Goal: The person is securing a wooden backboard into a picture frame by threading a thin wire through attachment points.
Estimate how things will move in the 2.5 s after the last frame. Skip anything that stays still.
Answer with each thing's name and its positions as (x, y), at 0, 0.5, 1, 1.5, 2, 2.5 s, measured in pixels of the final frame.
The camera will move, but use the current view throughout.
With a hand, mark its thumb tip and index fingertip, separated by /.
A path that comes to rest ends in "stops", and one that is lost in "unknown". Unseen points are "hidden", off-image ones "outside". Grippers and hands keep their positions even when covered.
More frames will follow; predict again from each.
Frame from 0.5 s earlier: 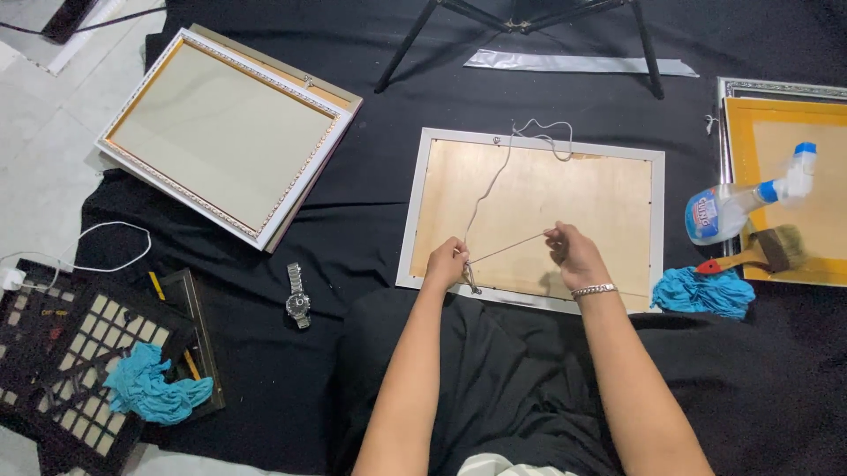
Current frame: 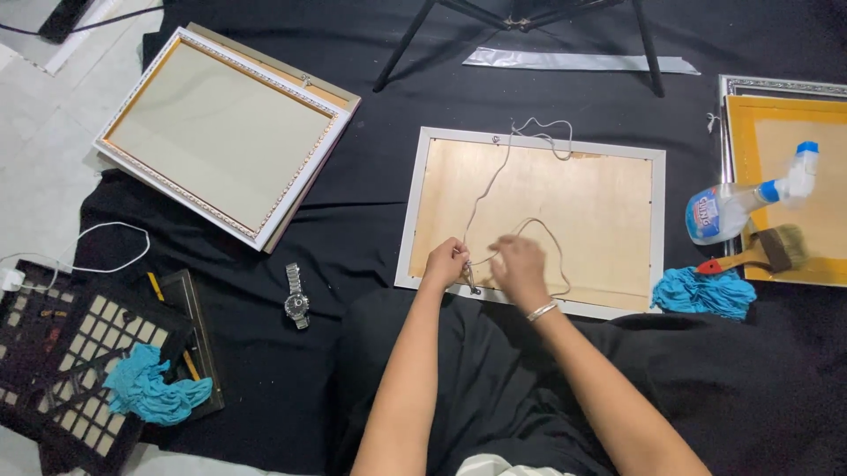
right hand: (491, 260)/(490, 246) (473, 265)/(477, 265) (473, 262)/(481, 260) (470, 266)/(471, 267) (471, 272)/(467, 270) (460, 278)/(467, 277)

